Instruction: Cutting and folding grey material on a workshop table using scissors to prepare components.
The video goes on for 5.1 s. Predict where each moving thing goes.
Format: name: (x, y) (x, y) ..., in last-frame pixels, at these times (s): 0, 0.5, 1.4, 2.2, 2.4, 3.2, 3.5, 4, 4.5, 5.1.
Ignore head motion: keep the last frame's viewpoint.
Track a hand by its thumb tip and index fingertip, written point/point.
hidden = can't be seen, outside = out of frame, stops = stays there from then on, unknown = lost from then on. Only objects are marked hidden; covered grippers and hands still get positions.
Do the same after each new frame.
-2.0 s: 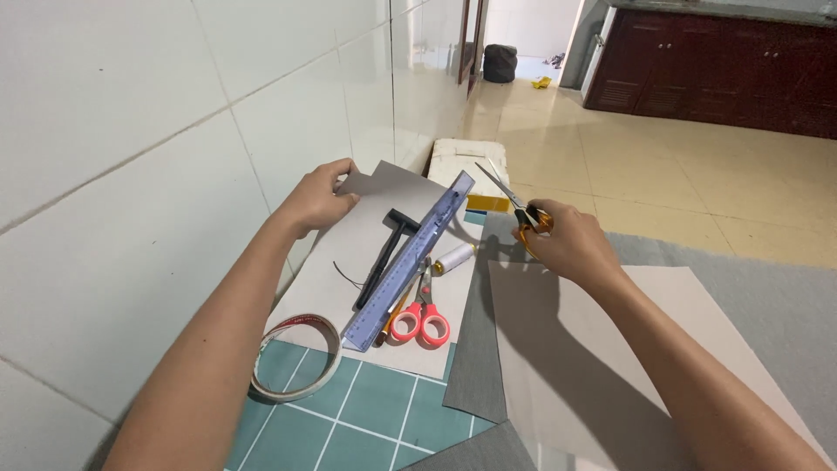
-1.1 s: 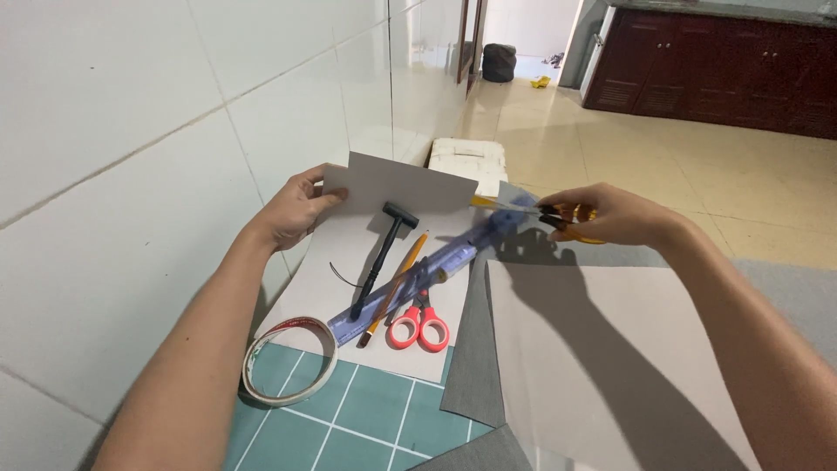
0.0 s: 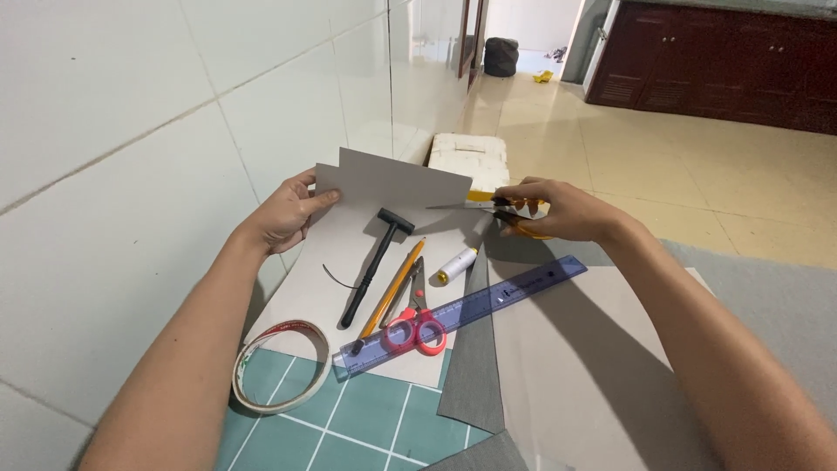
orange-handled scissors: (500, 207) (499, 210) (533, 202) (535, 224) (528, 225) (526, 228) (503, 248) (460, 252) (424, 246) (470, 211)
notched pale grey sandpaper sheet: (369, 259) (369, 262) (368, 262) (369, 261) (375, 267) (379, 270) (380, 270) (381, 274) stops
left hand: (342, 196)/(344, 176) (343, 199)/(347, 179) (346, 195)/(348, 175) (346, 180)/(351, 149) (411, 175)/(389, 151) (439, 177)/(439, 181) (430, 183)/(436, 182) (434, 193)/(430, 185) (429, 182)/(433, 184) (424, 182)/(430, 185)
right hand: (510, 231)/(496, 191) (506, 232)/(491, 192) (544, 220)/(531, 184) (542, 235)/(530, 211) (539, 240)/(528, 220) (520, 247)/(529, 234) (509, 270)/(518, 247) (471, 275)/(488, 265) (429, 264)/(446, 250) (471, 233)/(488, 231)

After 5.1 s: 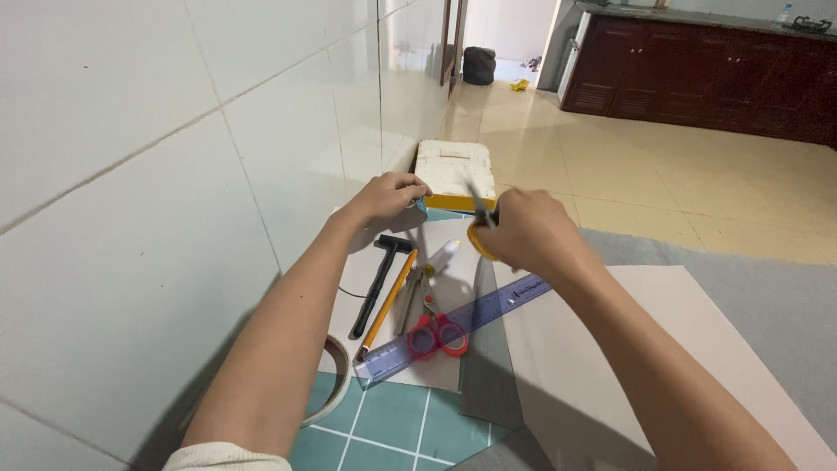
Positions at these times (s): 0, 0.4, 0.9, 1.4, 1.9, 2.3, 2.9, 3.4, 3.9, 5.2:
orange-handled scissors: (481, 216) (464, 208) (476, 223) (488, 249) (494, 266) (437, 250) (422, 242) (421, 241) (422, 222) (412, 239)
notched pale grey sandpaper sheet: (390, 283) (390, 282) (391, 280) (390, 283) (391, 281) (390, 281) (390, 280) (390, 281) (387, 279) (378, 268)
white thread spool: (441, 259) (441, 259) (460, 273) (487, 302) (528, 347) stops
left hand: (429, 188)/(433, 191) (429, 197)/(435, 198) (434, 199)/(442, 203) (437, 201)/(439, 201) (426, 198)/(420, 197) (422, 187)/(412, 201) (413, 187)/(412, 198) (411, 187)/(407, 195) (415, 186)/(408, 192) (386, 196)/(386, 182)
right hand: (484, 236)/(497, 234) (464, 240)/(482, 219) (457, 250)/(476, 218) (477, 281)/(485, 232) (489, 292)/(503, 270) (431, 265)/(460, 266) (415, 255)/(440, 254) (403, 257)/(435, 241) (415, 253)/(423, 255) (378, 225)/(405, 236)

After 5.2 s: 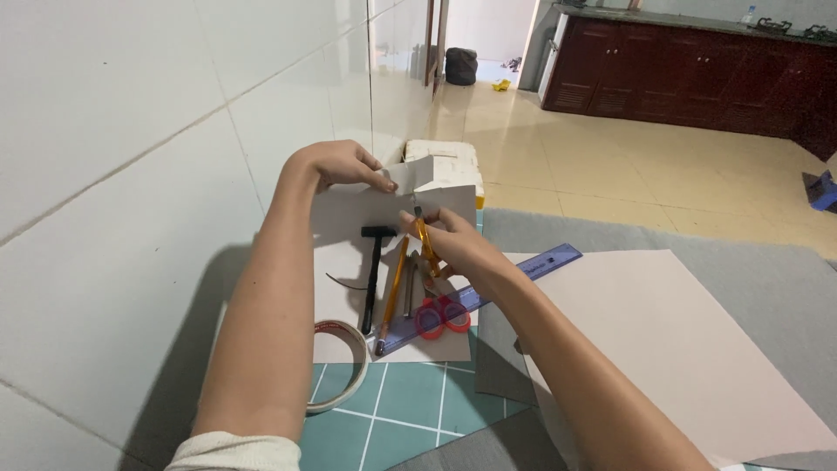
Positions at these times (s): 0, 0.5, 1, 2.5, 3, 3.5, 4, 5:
orange-handled scissors: (422, 229) (417, 219) (421, 207) (421, 215) (474, 196) (538, 297) (521, 253) (323, 344)
small sandpaper piece with blue back: (415, 173) (425, 167) (436, 157) (437, 153) (315, 160) (343, 205) (342, 211) (273, 88)
white thread spool: (545, 320) (545, 320) (545, 320) (545, 320) (545, 320) (553, 334) hidden hidden
left hand: (392, 189)/(390, 176) (398, 188)/(401, 172) (405, 181)/(412, 164) (463, 145)/(451, 150) (331, 145)/(316, 146) (355, 201)/(346, 194) (355, 211)/(341, 205) (257, 78)/(260, 87)
right hand: (392, 215)/(413, 227) (405, 239)/(426, 214) (398, 219)/(422, 209) (414, 237)/(420, 209) (457, 224)/(470, 197) (533, 327)/(534, 296) (508, 294)/(514, 249) (332, 361)/(331, 335)

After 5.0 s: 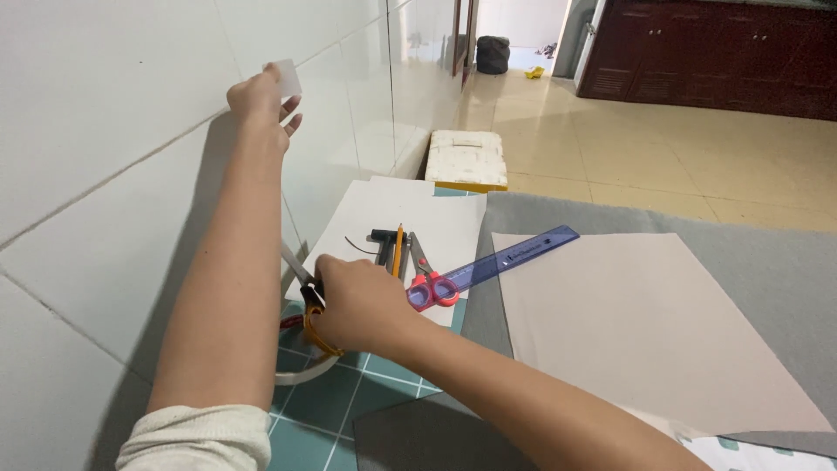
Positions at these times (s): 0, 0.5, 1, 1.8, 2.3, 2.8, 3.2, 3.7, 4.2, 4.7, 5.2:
orange-handled scissors: (311, 296) (321, 282) (626, 310) (655, 354) stops
small sandpaper piece with blue back: (285, 79) (247, 56) (434, 217) (630, 327) (691, 294) (619, 332) (608, 324) (625, 330) (652, 331) (681, 333) (712, 334)
dark grey rectangular fabric piece: (438, 438) (438, 438) (438, 438) (438, 438) (514, 437) (591, 426) (586, 427) (595, 434) (604, 444) (583, 407) (605, 417)
left hand: (271, 70)/(274, 78) (229, 41)/(242, 50) (454, 211)/(433, 224) (521, 411)/(483, 378) (597, 400)/(583, 366) (626, 347)/(610, 371) (626, 343)/(637, 343) (633, 350)/(647, 358) (644, 356)/(658, 370) (626, 329)/(627, 326) (638, 340)/(628, 309)
right hand: (326, 317)/(328, 296) (339, 299)/(348, 284) (631, 336)/(633, 307) (639, 337)/(628, 307) (696, 311)/(687, 285) (646, 349)/(618, 325) (644, 350)/(619, 319) (654, 354)/(633, 323) (659, 358)/(636, 326) (683, 357)/(645, 322) (660, 354)/(663, 307)

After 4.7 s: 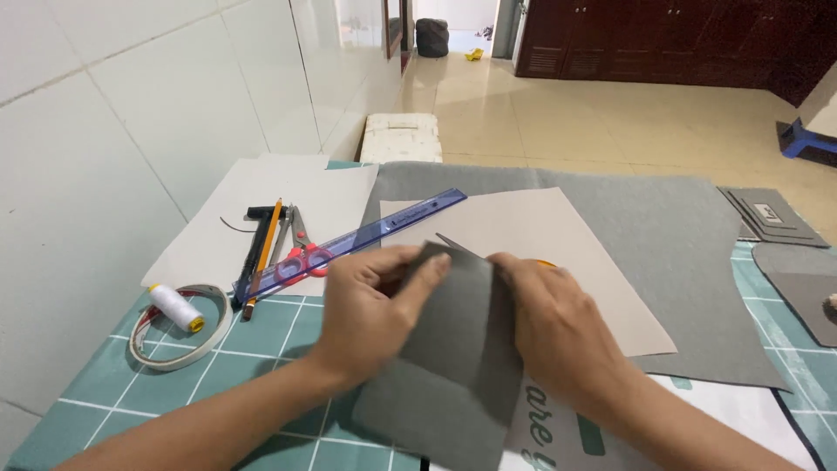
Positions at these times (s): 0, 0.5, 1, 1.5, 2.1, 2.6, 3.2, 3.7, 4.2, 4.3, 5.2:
small sandpaper piece with blue back: (508, 263) (533, 260) (684, 255) (579, 322) (488, 370) (419, 406) hidden hidden hidden (500, 403) outside
dark grey rectangular fabric piece: (447, 353) (462, 360) (603, 363) (481, 427) outside outside outside outside outside outside outside
left hand: (446, 263)/(453, 261) (457, 272)/(446, 243) (300, 310)/(291, 370) (454, 388)/(447, 387) (390, 412)/(389, 448) (412, 421)/(414, 400) (438, 436)/(454, 418) (440, 434)/(443, 421) (410, 450)/(434, 430) (431, 439)/(435, 419) (434, 461)/(428, 447)
right hand: (523, 290)/(492, 261) (487, 286)/(495, 242) (629, 283)/(642, 254) (507, 339)/(520, 308) (394, 438)/(379, 384) (435, 411)/(414, 384) (465, 436)/(432, 408) (474, 432)/(442, 374) (459, 452)/(428, 394) (508, 413)/(491, 352) (566, 470)/(567, 455)

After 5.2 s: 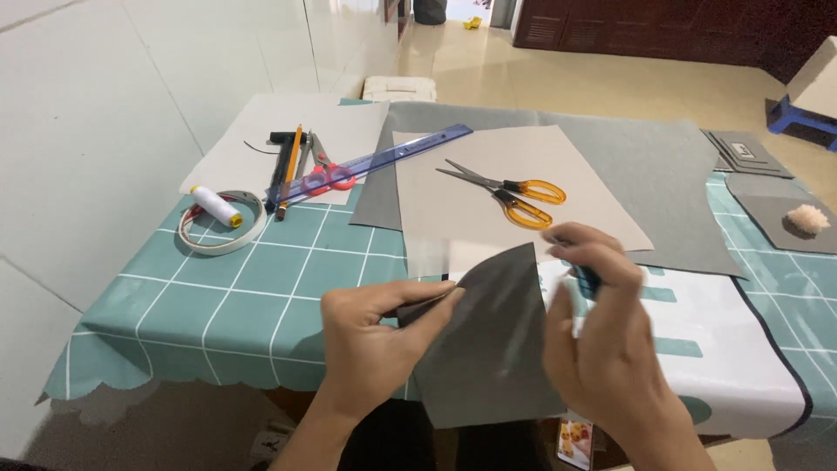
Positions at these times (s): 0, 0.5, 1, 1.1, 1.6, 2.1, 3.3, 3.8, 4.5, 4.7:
small sandpaper piece with blue back: (585, 279) (468, 275) (438, 304) (461, 278) (461, 266) (492, 263) (463, 323) (480, 325) (505, 327) (482, 355)
dark grey rectangular fabric piece: (484, 338) (470, 350) (461, 359) (463, 360) (460, 361) (467, 359) (462, 373) stops
left hand: (456, 297)/(452, 286) (450, 309)/(447, 289) (439, 304)/(437, 320) (452, 302)/(447, 284) (450, 302)/(444, 285) (460, 315)/(455, 294) (463, 339)/(454, 318) (427, 332)/(450, 326) (469, 337)/(450, 323) (458, 347)/(449, 323)
right hand: (561, 285)/(563, 262) (508, 300)/(483, 280) (489, 342)/(443, 292) (501, 300)/(467, 271) (513, 304)/(466, 275) (527, 297)/(491, 269) (497, 381)/(468, 343) (498, 412)/(460, 368) (502, 370)/(466, 341) (474, 426)/(446, 381)

